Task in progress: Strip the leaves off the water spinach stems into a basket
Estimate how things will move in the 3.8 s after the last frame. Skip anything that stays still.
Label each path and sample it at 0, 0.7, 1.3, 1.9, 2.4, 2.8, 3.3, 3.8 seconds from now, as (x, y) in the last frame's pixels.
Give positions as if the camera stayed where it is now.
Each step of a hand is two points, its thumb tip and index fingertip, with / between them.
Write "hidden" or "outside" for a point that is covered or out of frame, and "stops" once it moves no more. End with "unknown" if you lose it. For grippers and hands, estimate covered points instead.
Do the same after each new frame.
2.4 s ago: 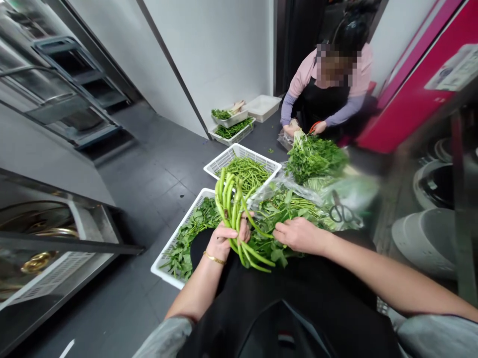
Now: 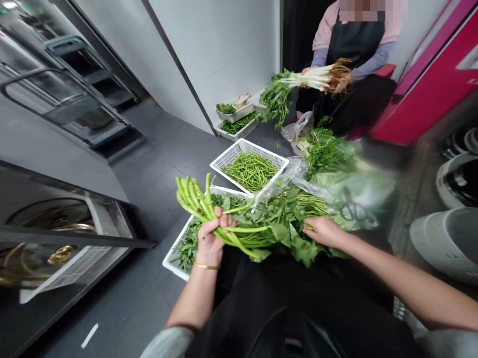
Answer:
bunch of water spinach stems: (214, 217) (213, 228) (208, 216) (229, 205) (225, 200) (239, 197) (258, 204) (267, 202)
few stripped water spinach stems: hidden hidden hidden (247, 189) (252, 145) hidden hidden hidden
left hand: (223, 223)/(222, 220) (218, 231)/(220, 227) (214, 211)/(217, 208) (236, 202)/(238, 194) (231, 195)/(233, 194) (239, 181)/(240, 182) (256, 184)/(255, 181) (279, 196)/(274, 192)
right hand: (303, 226)/(304, 230) (269, 161)/(272, 161) (220, 200)/(216, 192) (260, 197)/(259, 197) (259, 149)/(262, 147) (255, 228)/(250, 207) (288, 216)/(279, 203) (296, 176)/(294, 176)

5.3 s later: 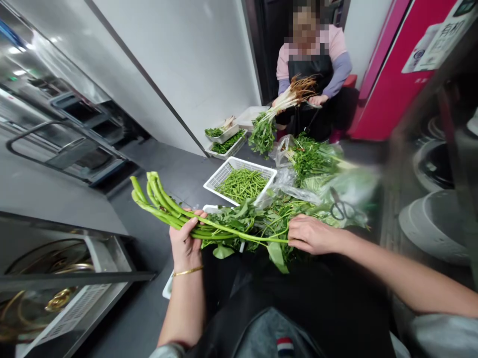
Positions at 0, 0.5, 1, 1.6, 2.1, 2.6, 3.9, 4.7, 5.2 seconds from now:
bunch of water spinach stems: (187, 221) (188, 226) (221, 228) (222, 227) (222, 231) (221, 234) (219, 232) (229, 227) (230, 223)
left hand: (200, 218)/(191, 212) (206, 227)/(197, 222) (231, 224)/(225, 218) (222, 221)/(217, 217) (218, 222)/(212, 219) (205, 219)/(205, 221) (218, 219)/(219, 221) (238, 220)/(237, 222) (240, 221)/(238, 223)
right hand: (289, 244)/(295, 246) (305, 192)/(306, 194) (290, 202)/(290, 208) (312, 189)/(315, 192) unknown

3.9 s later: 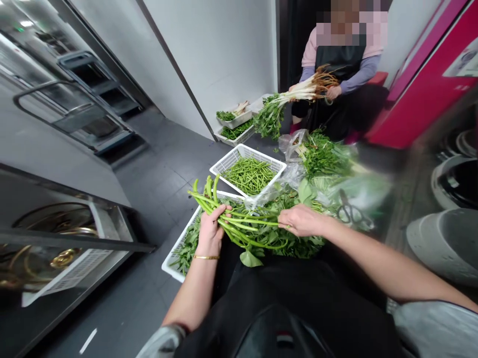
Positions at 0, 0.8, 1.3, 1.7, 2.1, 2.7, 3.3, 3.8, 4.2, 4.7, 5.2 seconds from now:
bunch of water spinach stems: (226, 219) (238, 215) (238, 211) (222, 216) (220, 217) (222, 219) (218, 218) (223, 218) (234, 220) (233, 212) (235, 215)
left hand: (227, 206)/(227, 208) (247, 209)/(246, 212) (248, 211)/(246, 212) (228, 209)/(227, 211) (216, 206)/(213, 206) (211, 207)/(207, 207) (209, 209)/(205, 208) (216, 207)/(212, 205) (232, 210)/(229, 210) (230, 203)/(229, 203) (234, 207)/(232, 207)
right hand: (279, 222)/(284, 225) (283, 219)/(285, 219) (302, 203)/(310, 207) (280, 227)/(284, 231) (277, 221)/(273, 215) (281, 220)/(278, 215) (280, 224)/(281, 228) (288, 212)/(294, 213) (278, 217)/(281, 224) (292, 216)/(295, 218) (297, 201)/(296, 206)

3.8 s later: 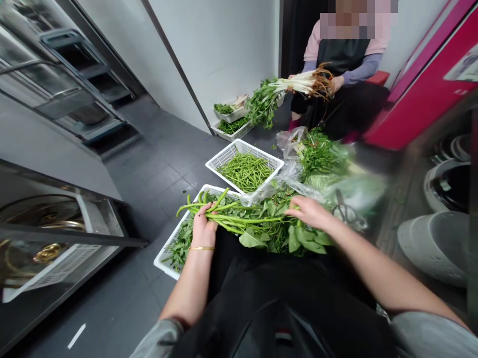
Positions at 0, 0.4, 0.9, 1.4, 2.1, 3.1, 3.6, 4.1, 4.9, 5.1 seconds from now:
bunch of water spinach stems: (219, 215) (230, 217) (229, 210) (231, 213) (231, 203) (219, 208) (213, 198) (222, 204) (238, 208) (228, 217)
handful of stripped water spinach stems: hidden hidden hidden hidden hidden hidden hidden hidden (265, 190) (278, 161)
left hand: (212, 203)/(208, 202) (228, 207)/(225, 207) (227, 200)/(225, 200) (231, 204)/(228, 205) (245, 201)/(239, 202) (221, 199)/(223, 199) (219, 199)/(228, 199) (210, 192)/(206, 194) (246, 200)/(246, 202) (232, 201)/(231, 203)
right hand: (286, 211)/(291, 212) (275, 217)/(278, 223) (290, 215)/(292, 217) (295, 200)/(294, 205) (261, 223)/(262, 227) (294, 172)/(299, 176) (218, 187)/(219, 185) (277, 205)/(274, 203) (271, 205)/(267, 199) (277, 172)/(276, 168)

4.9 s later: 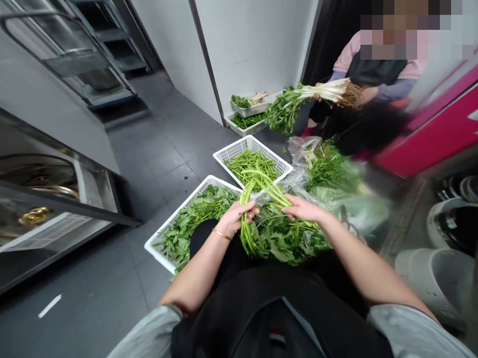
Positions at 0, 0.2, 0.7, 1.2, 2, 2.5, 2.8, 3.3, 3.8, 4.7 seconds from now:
bunch of water spinach stems: (246, 209) (234, 215) (261, 187) (254, 209) (254, 216) (255, 204) (242, 208) (234, 203) (235, 208) (243, 208)
handful of stripped water spinach stems: (278, 196) (296, 168) (281, 159) (264, 158) hidden hidden hidden hidden hidden hidden
left hand: (257, 203)/(255, 204) (241, 200)/(239, 202) (271, 196)/(270, 196) (263, 204)/(262, 205) (265, 218)/(262, 218) (268, 193)/(263, 194) (246, 188)/(245, 191) (240, 187)/(239, 190) (249, 199)/(248, 202) (243, 191)/(240, 193)
right hand: (282, 212)/(277, 206) (294, 180)/(292, 176) (275, 158)/(277, 157) (257, 150)/(261, 149) (314, 163)/(306, 179) (280, 217)/(281, 216) (292, 231)/(290, 238) (299, 227)/(292, 230) (337, 189)/(327, 202) (300, 223)/(300, 220)

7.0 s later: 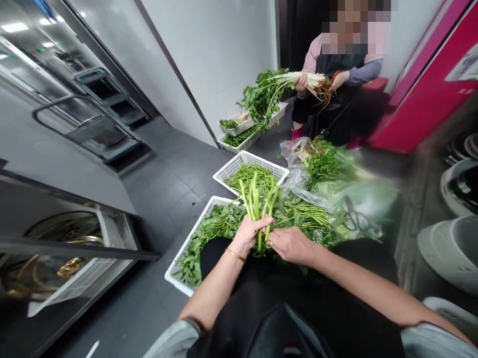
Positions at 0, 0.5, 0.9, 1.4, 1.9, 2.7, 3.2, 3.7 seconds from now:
bunch of water spinach stems: (258, 217) (232, 209) (229, 226) (230, 226) (229, 226) (249, 230) (243, 227) (236, 222)
left hand: (273, 218)/(271, 221) (239, 221)/(246, 221) (234, 249)/(239, 247) (243, 236)/(246, 237) (245, 236)/(249, 237) (267, 249)/(270, 250) (259, 236)/(260, 238) (250, 226)/(254, 228)
right hand: (267, 246)/(272, 248) (294, 232)/(299, 232) (338, 170)/(330, 159) (332, 187)/(329, 206) (284, 231)/(291, 236) (282, 241)/(293, 246) (318, 211)/(321, 211) (273, 223)/(275, 230)

